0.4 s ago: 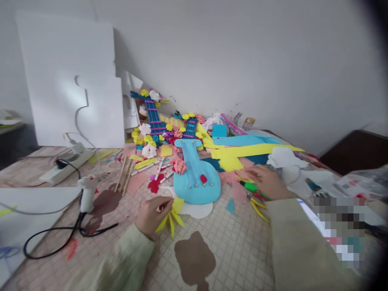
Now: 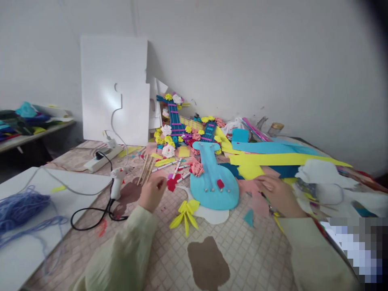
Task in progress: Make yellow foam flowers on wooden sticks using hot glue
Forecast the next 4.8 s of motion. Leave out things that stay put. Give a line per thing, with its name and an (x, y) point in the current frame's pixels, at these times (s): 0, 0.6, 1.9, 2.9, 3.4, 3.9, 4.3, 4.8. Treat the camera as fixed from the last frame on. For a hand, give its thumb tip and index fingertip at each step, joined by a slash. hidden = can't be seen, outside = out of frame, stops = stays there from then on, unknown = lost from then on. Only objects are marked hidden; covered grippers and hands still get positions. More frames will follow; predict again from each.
yellow foam flower: (186, 213) (186, 213) (186, 213) (186, 193) (202, 189) (200, 195) (201, 198) (214, 230)
thin wooden skewer: (258, 182) (274, 190) hidden hidden hidden hidden hidden hidden
wooden stick: (146, 169) (146, 168) (220, 237) (235, 214) (229, 198) (223, 201) stops
left hand: (165, 183)/(166, 183) (150, 180)/(148, 176) (196, 234)/(199, 236) (191, 203)/(191, 193) (205, 195)/(203, 188) (204, 202)/(200, 195) (204, 205)/(202, 199) (214, 240)/(220, 229)
right hand: (256, 182)/(255, 183) (237, 193)/(234, 193) (237, 200)/(230, 201) (228, 203)/(220, 196) (230, 183)/(226, 184) (230, 185)/(229, 188) (232, 184)/(231, 187) (228, 187)/(225, 188)

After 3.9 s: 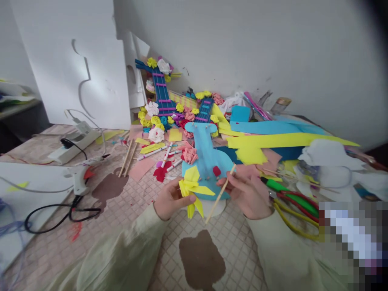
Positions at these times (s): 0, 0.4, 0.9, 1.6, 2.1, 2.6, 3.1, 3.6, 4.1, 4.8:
yellow foam flower: (193, 188) (194, 192) (209, 232) (211, 231) (212, 236) (202, 201) (209, 211) (208, 213) stops
wooden stick: (221, 194) (225, 190) (223, 194) (219, 188) (221, 192) (230, 189) (222, 199) (215, 199) (212, 203) (210, 201)
left hand: (197, 199)/(193, 189) (197, 202)/(195, 193) (210, 249)/(217, 229) (210, 252)/(220, 229) (212, 259)/(222, 235) (206, 217)/(204, 197) (213, 219)/(211, 208) (211, 211)/(208, 211) (206, 205)/(208, 209) (206, 207)/(209, 205)
right hand: (229, 176)/(228, 179) (232, 174)/(230, 178) (228, 179)/(223, 179) (216, 195)/(214, 189) (223, 184)/(217, 182) (228, 190)/(218, 186) (213, 201)/(219, 210) (210, 203)/(219, 211) (209, 205)/(217, 212) (212, 203)/(205, 201)

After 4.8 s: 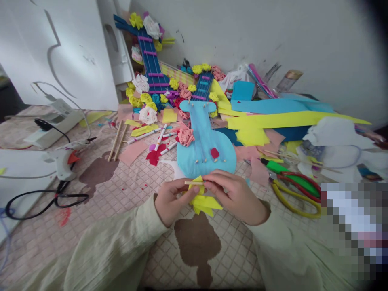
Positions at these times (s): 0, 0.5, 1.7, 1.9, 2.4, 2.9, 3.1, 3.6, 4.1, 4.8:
left hand: (200, 190)/(204, 188) (200, 189)/(204, 189) (202, 196)/(204, 196) (202, 196)/(203, 197) (200, 192)/(206, 194) (202, 193)/(203, 193) (203, 197)/(204, 194) (198, 192)/(201, 201) (203, 196)/(203, 193) (197, 189)/(200, 192)
right hand: (207, 185)/(199, 184) (210, 187)/(197, 182) (206, 187)/(200, 187) (206, 187)/(200, 188) (203, 189)/(203, 189) (206, 185)/(198, 185) (206, 186)/(200, 186) (202, 192)/(201, 189) (205, 187)/(200, 187) (205, 189)/(198, 188)

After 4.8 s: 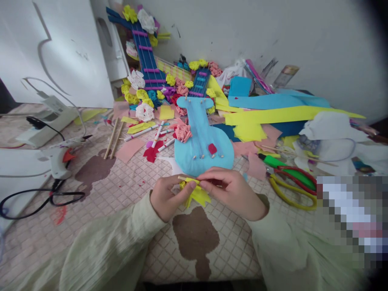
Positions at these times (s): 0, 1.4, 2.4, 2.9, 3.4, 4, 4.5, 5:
wooden stick: (200, 180) (209, 176) (207, 184) (205, 183) (204, 186) stops
white hot glue gun: (59, 162) (52, 163) (145, 245) (170, 264) (171, 250) (172, 247) stops
left hand: (194, 184)/(197, 187) (70, 162)/(58, 175) (141, 247)/(146, 220) (145, 248)/(162, 226) (141, 245)/(158, 231) (138, 247)/(155, 234) (142, 244)/(155, 237) (139, 245)/(152, 239)
right hand: (203, 183)/(196, 183) (206, 178)/(202, 177) (201, 187)/(197, 188) (205, 186)/(201, 192) (203, 188)/(199, 194) stops

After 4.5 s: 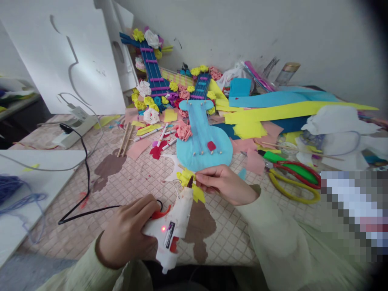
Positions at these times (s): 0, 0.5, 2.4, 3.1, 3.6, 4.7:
yellow foam flower: (190, 183) (190, 182) (190, 184) (191, 175) (189, 177) (184, 176)
wooden stick: (198, 175) (197, 175) (198, 176) (199, 166) (194, 168) (191, 171)
white hot glue gun: (172, 226) (170, 226) (87, 162) (91, 160) stops
left hand: (147, 223)/(157, 218) (144, 223)/(155, 219) (84, 170)/(80, 170) (197, 179)/(195, 177) (193, 180)/(194, 175) (188, 175)/(188, 174)
right hand: (196, 177)/(194, 183) (196, 177)/(195, 183) (197, 175)/(200, 186) (203, 168)/(203, 178) (197, 173)/(194, 173) (197, 175)/(192, 174)

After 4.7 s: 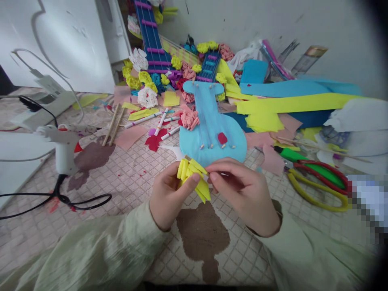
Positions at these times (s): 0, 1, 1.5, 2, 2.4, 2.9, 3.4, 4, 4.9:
yellow foam flower: (193, 176) (192, 174) (186, 172) (156, 143) (176, 155) (180, 162) (183, 166) (186, 167) (187, 168)
wooden stick: (206, 171) (207, 173) (204, 173) (213, 163) (256, 160) (252, 197) (246, 197) stops
smartphone: (372, 200) (372, 200) (372, 200) (372, 200) (372, 200) (372, 200) (384, 215) (379, 193) (374, 181)
left hand: (199, 175)/(198, 174) (198, 173)/(197, 168) (194, 169)/(193, 168) (162, 134)/(162, 133) (180, 153)/(176, 145) (185, 160)/(182, 151) (190, 165)/(184, 152) (193, 168)/(188, 156) (192, 166)/(189, 156)
right hand: (212, 175)/(206, 174) (208, 179)/(208, 167) (205, 179)/(203, 172) (216, 169)/(212, 161) (242, 161)/(232, 163) (279, 215)/(278, 197) (376, 229)/outside (372, 206)/outside unknown

